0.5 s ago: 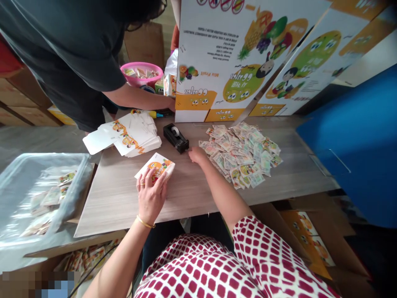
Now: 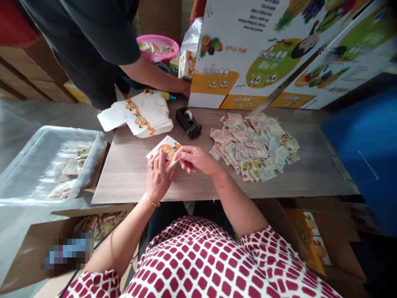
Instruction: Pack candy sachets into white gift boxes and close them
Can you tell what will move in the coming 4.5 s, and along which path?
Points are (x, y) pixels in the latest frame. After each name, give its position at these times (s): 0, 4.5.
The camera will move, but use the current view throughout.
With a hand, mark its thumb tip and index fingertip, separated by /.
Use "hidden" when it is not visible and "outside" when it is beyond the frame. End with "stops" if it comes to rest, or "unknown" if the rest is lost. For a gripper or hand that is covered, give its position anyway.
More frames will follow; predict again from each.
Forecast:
left hand: (175, 167)/(163, 150) (213, 196)/(216, 184)
right hand: (177, 155)/(177, 161) (259, 192)/(261, 199)

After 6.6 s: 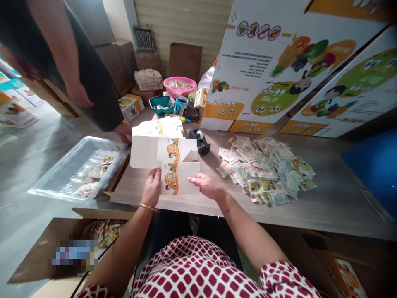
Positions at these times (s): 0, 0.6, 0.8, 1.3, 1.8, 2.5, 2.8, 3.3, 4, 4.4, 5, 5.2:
white folding gift box with lid flap: (172, 165) (191, 156) (173, 152) (173, 160) (184, 170) (184, 176) (186, 169) (185, 172) (184, 173) (182, 174) (184, 170) (179, 169)
left hand: (157, 169)/(156, 163) (187, 176)/(169, 154) (172, 164)/(151, 148) (164, 158)/(153, 153) (176, 162)/(170, 151) (182, 167)/(177, 155) (163, 159)/(167, 154) (170, 164)/(180, 165) (175, 165)/(179, 161) (175, 168)/(182, 165) (174, 167)/(181, 165) (170, 164)/(173, 162)
right hand: (189, 177)/(185, 177) (183, 185)/(176, 181) (200, 168)/(201, 159) (190, 169)/(190, 157) (187, 168)/(189, 158) (192, 173)/(185, 156) (191, 164)/(190, 155) (189, 170)/(183, 164) (185, 169)/(187, 164) (186, 169)/(192, 163) (189, 171)/(194, 158) (191, 170)/(191, 161)

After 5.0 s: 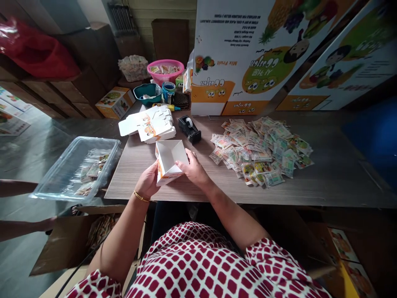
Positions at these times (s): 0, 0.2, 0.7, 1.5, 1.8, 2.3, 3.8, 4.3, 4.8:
white folding gift box with lid flap: (171, 161) (164, 160) (154, 148) stops
thick stack of candy sachets: hidden hidden hidden hidden (190, 164) (187, 170) (189, 168) (192, 172) (196, 171)
left hand: (161, 159)/(171, 156) (153, 156)/(159, 154) (166, 161)/(169, 155) (186, 158)/(186, 153) (192, 161)/(195, 158) (189, 167)/(191, 164) (192, 165)/(195, 165) (195, 176)/(197, 173) (193, 173)/(195, 169)
right hand: (176, 161)/(182, 147) (178, 161)/(179, 151) (220, 144)/(222, 141) (215, 146)/(211, 144) (215, 157)/(216, 151) (213, 162)/(212, 154) (195, 170)/(196, 171) (212, 159)/(209, 157) (206, 156)/(204, 152)

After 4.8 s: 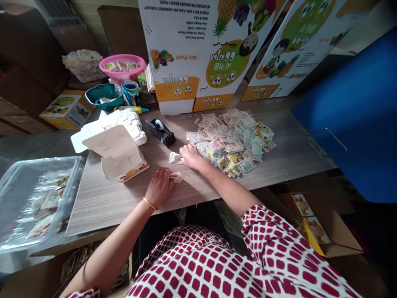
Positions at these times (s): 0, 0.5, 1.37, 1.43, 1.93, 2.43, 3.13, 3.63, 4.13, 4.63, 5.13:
thick stack of candy sachets: (174, 177) (175, 176) (179, 171) (180, 171) stops
left hand: (171, 180)/(173, 175) (173, 177)/(176, 169) (179, 174)/(177, 171) (179, 174)/(178, 171) (181, 171)/(181, 169) (182, 173)/(183, 170) (182, 174)/(183, 169) (181, 173)/(182, 166) stops
right hand: (182, 158)/(180, 154) (223, 148)/(236, 138) (236, 129)/(242, 129) (237, 129)/(242, 128) (188, 147)/(191, 150) (203, 129)/(203, 127) (182, 162)/(176, 165) (217, 115)/(212, 114) (209, 154)/(216, 146) (223, 143)/(219, 144) (208, 147)/(214, 145)

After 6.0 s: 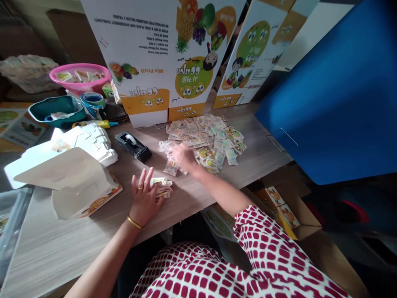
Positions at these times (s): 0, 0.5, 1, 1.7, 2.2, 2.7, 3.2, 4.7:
thick stack of candy sachets: (162, 188) (161, 188) (161, 186) (162, 184) (158, 183) (160, 187) (161, 187) (137, 216)
left hand: (162, 193)/(161, 184) (162, 193)/(160, 179) (162, 194)/(161, 182) (161, 194)/(160, 181) (162, 194)/(160, 182) (159, 194)/(156, 176) (160, 196)/(158, 180) (141, 219)/(129, 196)
right hand: (171, 156)/(166, 156) (197, 134)/(196, 136) (179, 148)/(176, 148) (169, 137)/(166, 137) (162, 170)/(158, 172) (172, 145)/(170, 145) (164, 151)/(163, 149) (86, 168)/(83, 151)

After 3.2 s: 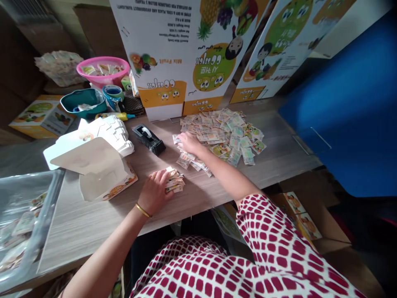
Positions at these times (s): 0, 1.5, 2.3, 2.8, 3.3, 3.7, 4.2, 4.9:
white folding gift box with lid flap: (104, 174) (103, 177) (102, 179) (103, 185) (104, 173) stops
thick stack of candy sachets: (174, 180) (152, 206) (109, 183) (109, 177) stops
small bunch of candy sachets: hidden hidden hidden hidden hidden hidden (188, 178) (174, 168)
left hand: (172, 189)/(171, 174) (155, 210)/(145, 187) (119, 177)/(113, 169) (110, 203)/(110, 193) (123, 180)/(116, 173) (191, 179)/(192, 174) (188, 167)/(186, 161) (178, 165)/(180, 161)
right hand: (177, 145)/(177, 143) (108, 157)/(105, 141) (117, 175)/(117, 174) (261, 238)/(211, 237) unknown

